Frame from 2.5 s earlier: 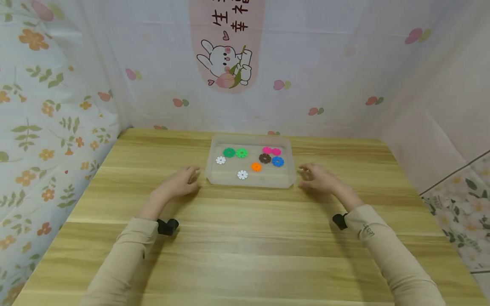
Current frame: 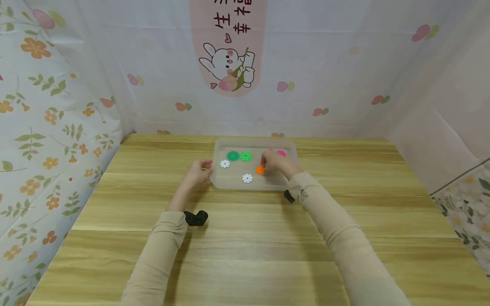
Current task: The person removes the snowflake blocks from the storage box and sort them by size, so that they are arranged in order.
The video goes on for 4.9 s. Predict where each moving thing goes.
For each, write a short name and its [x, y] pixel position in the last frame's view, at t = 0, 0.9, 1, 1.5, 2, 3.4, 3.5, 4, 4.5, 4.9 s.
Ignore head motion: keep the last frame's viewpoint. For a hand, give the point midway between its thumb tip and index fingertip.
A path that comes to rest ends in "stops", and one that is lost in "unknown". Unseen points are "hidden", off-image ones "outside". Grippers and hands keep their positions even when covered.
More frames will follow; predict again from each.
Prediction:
orange snowflake block: [260, 170] [260, 170] [259, 170] [257, 171] [257, 169] [255, 174] [253, 175] [246, 182] [234, 197] [230, 204]
right hand: [265, 169] [263, 169] [263, 169] [262, 169] [260, 167] [258, 172] [257, 173] [250, 181] [238, 194] [233, 201]

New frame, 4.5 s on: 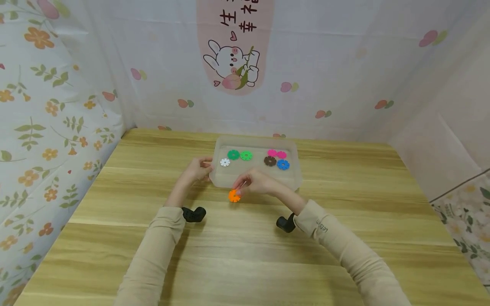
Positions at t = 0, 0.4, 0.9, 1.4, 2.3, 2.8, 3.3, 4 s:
orange snowflake block: [234, 196] [230, 203] stops
right hand: [238, 193] [233, 200] [231, 202] [233, 202] [235, 189] [240, 178] [246, 170] [249, 177]

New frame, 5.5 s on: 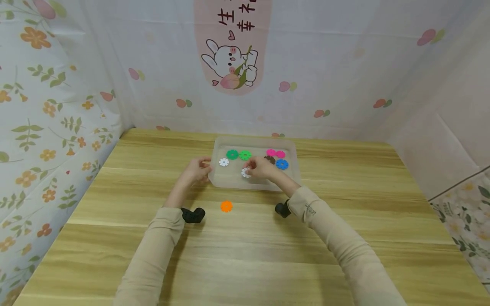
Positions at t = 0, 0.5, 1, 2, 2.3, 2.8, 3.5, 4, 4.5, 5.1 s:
white snowflake block: [246, 173] [247, 175] [246, 175] [238, 199] [239, 203] [244, 205] stops
right hand: [248, 172] [248, 173] [247, 174] [240, 198] [241, 202] [245, 204] [245, 204] [242, 197] [239, 188] [234, 178]

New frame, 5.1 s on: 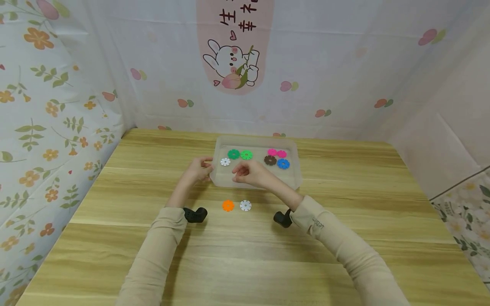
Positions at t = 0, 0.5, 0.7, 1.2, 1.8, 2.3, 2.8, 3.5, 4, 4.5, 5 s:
right hand: [236, 177] [236, 170] [236, 168] [237, 163] [230, 160] [231, 157] [232, 158] [229, 164] [229, 166] unknown

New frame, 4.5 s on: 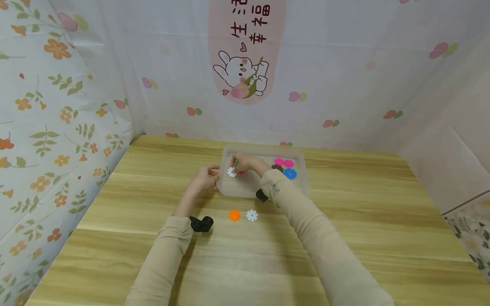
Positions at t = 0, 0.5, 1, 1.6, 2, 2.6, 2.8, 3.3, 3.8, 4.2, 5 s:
white snowflake block: [234, 173] [237, 172] [242, 171] [251, 173] [255, 175] [259, 179] [261, 183] [266, 202] [268, 213] stops

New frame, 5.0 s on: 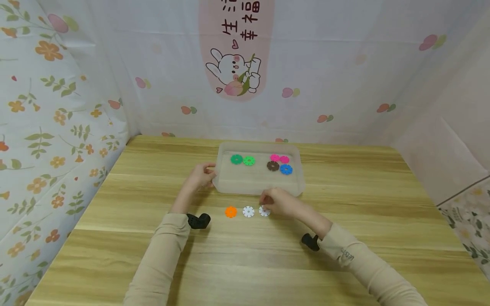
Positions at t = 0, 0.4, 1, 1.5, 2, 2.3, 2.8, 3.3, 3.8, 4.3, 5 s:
right hand: [264, 207] [267, 187] [274, 165] [282, 154] [286, 160] stops

